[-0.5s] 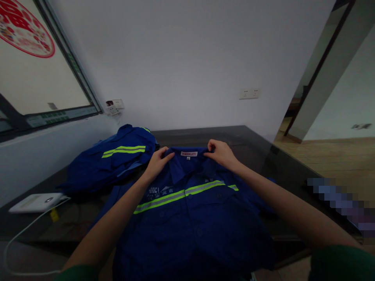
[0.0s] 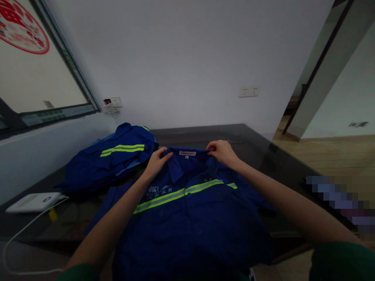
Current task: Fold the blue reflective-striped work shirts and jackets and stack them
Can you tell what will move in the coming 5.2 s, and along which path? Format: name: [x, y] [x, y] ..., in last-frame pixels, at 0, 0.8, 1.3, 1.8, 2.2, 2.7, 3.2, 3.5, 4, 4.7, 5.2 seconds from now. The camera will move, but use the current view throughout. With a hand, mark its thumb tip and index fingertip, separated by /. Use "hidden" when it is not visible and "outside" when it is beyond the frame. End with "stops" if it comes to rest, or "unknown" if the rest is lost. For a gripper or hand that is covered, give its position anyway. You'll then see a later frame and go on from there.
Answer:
blue short-sleeved work shirt with reflective stripe: [192, 220] [191, 222] [191, 221] [191, 221] [191, 222] [192, 221] [192, 222] [192, 222] [197, 199] [202, 212] [203, 211]
left hand: [174, 154]/[171, 156] [172, 153]/[170, 156] [172, 154]/[171, 155] [170, 155]/[170, 156] [170, 154]/[169, 156] [171, 155]/[170, 157] [170, 155]/[170, 157] [172, 154]/[172, 156] [180, 128]/[179, 125] [187, 164]/[190, 158] [193, 159]/[194, 156]
right hand: [209, 154]/[206, 151] [196, 151]/[195, 151] [203, 155]/[199, 154] [204, 156]/[200, 151] [203, 155]/[197, 152] [199, 165]/[194, 164] [195, 164]/[200, 165] [194, 162]/[191, 161] [202, 137]/[202, 134] [204, 160]/[204, 159] [200, 164]/[200, 159]

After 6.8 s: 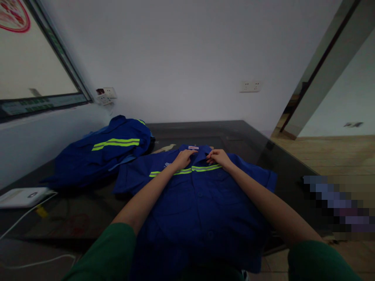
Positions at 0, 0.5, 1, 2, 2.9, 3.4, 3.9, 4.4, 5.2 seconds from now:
left hand: [188, 159]/[197, 153] [187, 156]/[191, 157] [184, 167]/[193, 165] [176, 159]/[174, 153] [134, 168]/[135, 167] [116, 164]/[111, 168] [120, 167]/[116, 172] [151, 156]/[151, 154] [193, 156]/[194, 151]
right hand: [209, 158]/[209, 158] [200, 157]/[200, 155] [202, 159]/[201, 159] [185, 174]/[182, 164] [178, 150]/[176, 146] [178, 148]/[176, 146] [178, 148]/[176, 145] [175, 152]/[174, 149] [238, 158]/[243, 158]

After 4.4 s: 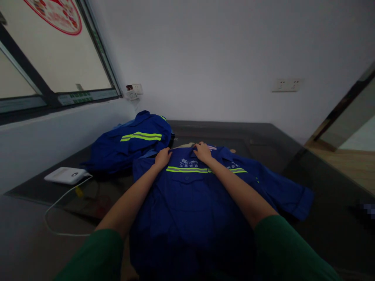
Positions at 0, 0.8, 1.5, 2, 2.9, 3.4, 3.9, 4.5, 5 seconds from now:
blue short-sleeved work shirt with reflective stripe: [216, 209] [212, 209] [212, 208] [215, 209] [218, 208] [217, 209] [221, 192] [220, 183] [224, 188]
left hand: [172, 152]/[171, 151] [214, 158]/[215, 152] [237, 162]/[235, 155] [238, 160]/[238, 154] [226, 160]/[230, 153] [191, 169]/[190, 160] [196, 154]/[195, 148] [181, 144]/[183, 141] [180, 166]/[174, 170]
right hand: [195, 151]/[194, 147] [266, 166]/[272, 167] [283, 169]/[288, 170] [267, 163]/[265, 161] [255, 167]/[255, 162] [231, 173]/[232, 164] [228, 157]/[230, 150] [236, 149]/[235, 145] [261, 178]/[263, 179]

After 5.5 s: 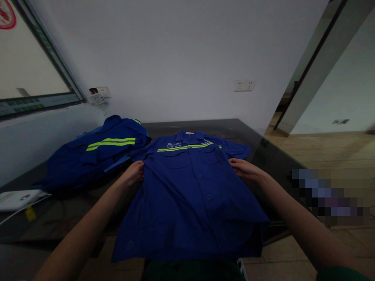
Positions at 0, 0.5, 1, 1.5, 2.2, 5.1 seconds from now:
left hand: [148, 163]/[147, 165] [153, 176]/[151, 177] [137, 185]/[130, 189] [131, 191]/[132, 189] [124, 234]/[115, 208] [129, 155]/[127, 151]
right hand: [227, 166]/[228, 164] [228, 169]/[231, 163] [243, 167]/[242, 167] [245, 181]/[243, 181] [276, 215]/[266, 199] [234, 155]/[233, 152]

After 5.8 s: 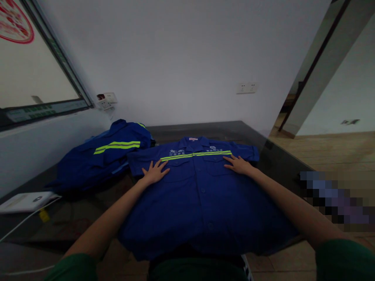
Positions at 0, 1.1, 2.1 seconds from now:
left hand: [169, 168]/[167, 161] [152, 162]/[154, 157] [154, 167]/[155, 163]
right hand: [222, 163]/[222, 156] [231, 153]/[232, 150] [250, 163]/[251, 160]

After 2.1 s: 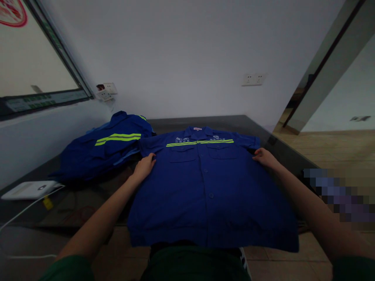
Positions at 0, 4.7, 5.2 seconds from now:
blue short-sleeved work shirt with reflective stripe: [205, 176] [222, 181] [225, 181]
left hand: [155, 161]/[155, 157] [198, 133]/[197, 132] unknown
right hand: [252, 158]/[253, 155] [200, 246]/[190, 234] [207, 244]/[197, 232]

